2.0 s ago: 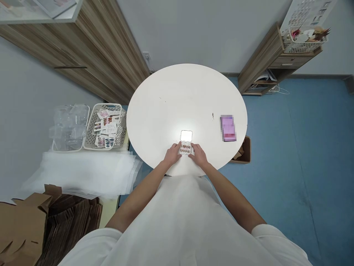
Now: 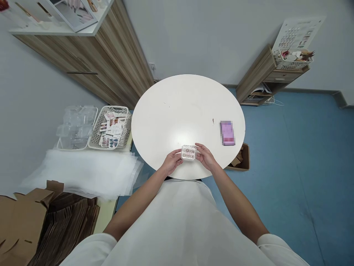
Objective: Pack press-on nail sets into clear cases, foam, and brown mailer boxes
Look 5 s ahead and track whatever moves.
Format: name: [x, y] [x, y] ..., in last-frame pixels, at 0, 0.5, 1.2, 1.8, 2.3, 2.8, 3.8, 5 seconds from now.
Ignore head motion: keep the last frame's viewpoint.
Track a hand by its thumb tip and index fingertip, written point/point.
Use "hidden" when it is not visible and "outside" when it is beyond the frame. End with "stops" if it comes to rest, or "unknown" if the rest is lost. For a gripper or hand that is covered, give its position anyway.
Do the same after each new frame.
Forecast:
clear plastic case with press-on nails: [189, 153] [182, 150] [156, 143] [143, 134] [142, 129] stops
white foam wrapping sheet: hidden hidden hidden hidden hidden hidden [83, 171] [76, 174]
left hand: [182, 155]/[183, 150] [176, 153]/[176, 147] [150, 148]/[151, 142] [139, 140]/[138, 134] [138, 136]/[136, 131] [138, 136]/[135, 130] [117, 177]/[111, 172] [101, 176]/[102, 173]
right hand: [198, 149]/[195, 145] [188, 153]/[189, 145] [158, 146]/[162, 141] [143, 138]/[147, 132] [142, 134]/[147, 127] [141, 135]/[146, 126] [123, 165]/[122, 157] [97, 164]/[99, 165]

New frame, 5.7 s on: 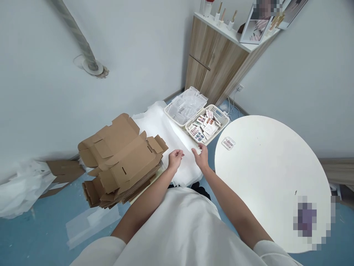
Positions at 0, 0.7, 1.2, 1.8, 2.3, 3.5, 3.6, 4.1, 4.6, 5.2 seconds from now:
clear plastic case with press-on nails: [228, 143] [228, 143] [228, 143] [228, 143] [228, 143] [228, 143] [228, 143] [231, 148] [253, 182] [256, 197]
white foam wrapping sheet: [173, 144] [184, 147] [235, 166] [257, 181] [259, 179] [259, 183] stops
left hand: [182, 151]/[183, 153] [193, 153]/[185, 146] unknown
right hand: [193, 149]/[198, 144] [215, 151]/[212, 151] [268, 181]/[265, 181] [269, 213]/[269, 210] [260, 204]/[262, 195] [239, 161]/[239, 156] [233, 155]/[234, 149] [234, 158]/[236, 152] [257, 195]/[258, 188] [262, 213]/[260, 205]

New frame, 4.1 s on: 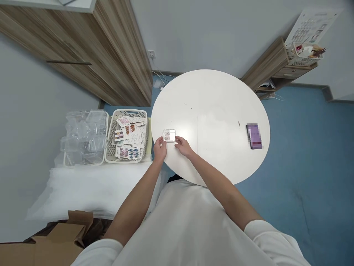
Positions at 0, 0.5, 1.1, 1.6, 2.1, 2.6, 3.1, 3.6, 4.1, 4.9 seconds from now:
clear plastic case with press-on nails: [169, 136] [204, 149] [216, 156] [215, 159] [215, 159] [215, 159] [215, 162] [216, 167] hidden hidden
white foam wrapping sheet: [213, 139] [213, 139] [213, 139] [213, 139] [212, 144] [212, 144] [212, 144] [214, 150] [213, 150] [210, 152]
left hand: [164, 142]/[162, 137] [199, 154]/[198, 149] [212, 163]/[211, 158] [211, 173]/[210, 166] [209, 171]/[209, 171] [208, 165]/[207, 166] [212, 170]/[216, 166] [215, 174]/[215, 169] [215, 162]/[213, 159] [207, 158]/[208, 151]
right hand: [176, 145]/[175, 137] [212, 158]/[210, 150] [225, 165]/[221, 160] [221, 172]/[219, 170] [224, 170]/[222, 171] [226, 166]/[223, 166] [219, 171]/[218, 166] [221, 173]/[219, 168] [222, 160]/[221, 159] [221, 156]/[216, 153]

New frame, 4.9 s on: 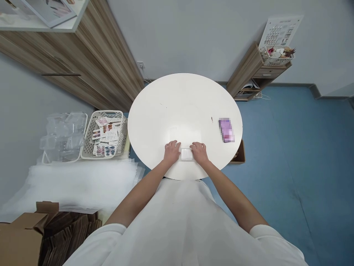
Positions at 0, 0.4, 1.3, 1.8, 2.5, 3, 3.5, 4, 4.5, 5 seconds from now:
white foam wrapping sheet: [186, 149] [186, 150] [184, 147] [184, 146] [183, 145] [180, 144] [174, 144] [173, 145] [169, 148] [173, 148]
left hand: [179, 152]/[181, 146] [183, 162]/[185, 153] [175, 148]/[175, 148] [171, 148]/[170, 149] [185, 160]/[189, 150] [188, 164]/[190, 151] [180, 162]/[183, 152] [173, 161]/[172, 151] [163, 153]/[158, 150] [169, 155]/[169, 153]
right hand: [194, 151]/[189, 148] [191, 162]/[189, 153] [192, 147]/[192, 146] [197, 144]/[198, 140] [195, 149]/[204, 146] [191, 145]/[192, 143] [186, 150]/[183, 144] [179, 155]/[182, 146] [172, 159]/[177, 148] [176, 158]/[175, 149]

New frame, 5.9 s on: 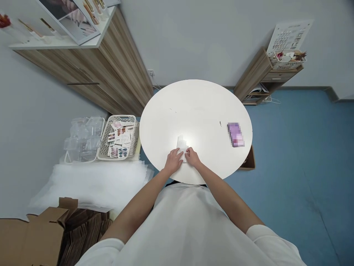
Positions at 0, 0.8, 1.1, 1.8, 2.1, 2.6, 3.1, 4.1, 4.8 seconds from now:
white foam wrapping sheet: [183, 151] [185, 160] [184, 152] [185, 150] [185, 150] [164, 143] [150, 134] stops
left hand: [181, 160]/[183, 153] [183, 171]/[185, 158] [182, 157]/[182, 156] [181, 157]/[177, 153] [182, 158]/[179, 152] [161, 150]/[158, 145] [146, 142]/[144, 137] [148, 145]/[143, 140] [137, 183]/[137, 179]
right hand: [187, 155]/[186, 152] [189, 169]/[185, 161] [187, 156]/[188, 158] [193, 157]/[194, 148] [189, 158]/[189, 150] [167, 151]/[168, 144] [152, 142]/[155, 135] [159, 146]/[162, 140] [148, 173]/[148, 172]

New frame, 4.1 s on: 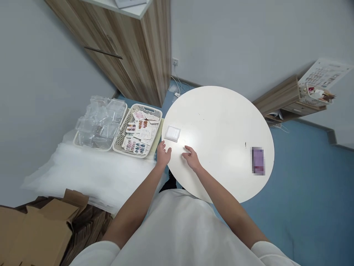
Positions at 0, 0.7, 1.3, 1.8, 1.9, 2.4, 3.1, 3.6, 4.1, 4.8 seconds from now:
flat brown cardboard mailer box: [36, 231] [36, 231] [17, 245] [25, 239] [27, 237] [30, 235] [9, 249] [75, 202] [177, 163] [216, 161]
left hand: [170, 148]/[165, 141] [156, 190]/[155, 184] [63, 257]/[55, 252] [56, 260]/[66, 246] [56, 260]/[67, 245] [54, 258]/[67, 248] outside outside [154, 208]/[150, 195] [203, 173]/[200, 164]
right hand: [184, 154]/[185, 147] [169, 182]/[167, 178] [69, 238]/[70, 216] [64, 238]/[70, 221] [68, 236]/[73, 219] [69, 238]/[70, 221] [28, 254]/[33, 233] [102, 209]/[97, 195] [211, 185]/[212, 174] [245, 177]/[239, 175]

